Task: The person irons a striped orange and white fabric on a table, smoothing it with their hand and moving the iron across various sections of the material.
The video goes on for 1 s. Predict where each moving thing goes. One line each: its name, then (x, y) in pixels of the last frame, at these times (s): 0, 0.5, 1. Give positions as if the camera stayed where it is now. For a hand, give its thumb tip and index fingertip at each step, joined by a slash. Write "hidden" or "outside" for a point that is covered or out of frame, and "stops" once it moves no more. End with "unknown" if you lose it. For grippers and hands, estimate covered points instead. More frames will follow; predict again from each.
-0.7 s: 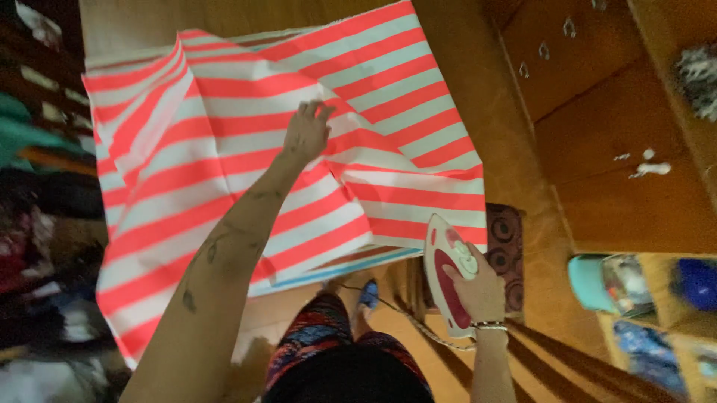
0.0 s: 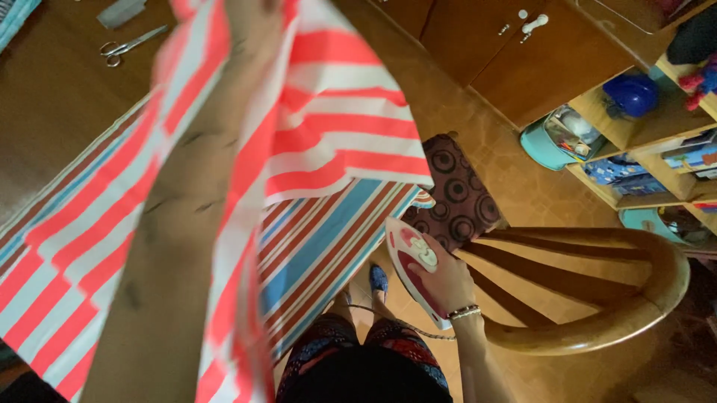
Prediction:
orange and white striped fabric: (258, 157) (225, 211) (218, 234)
white and maroon clothes iron: (418, 270) (426, 275) (387, 228)
left hand: outside/(253, 7) (321, 138)/(310, 110) (170, 214)/(154, 206)
right hand: (411, 263)/(422, 234) (413, 268)/(429, 238) (385, 223)/(418, 208)

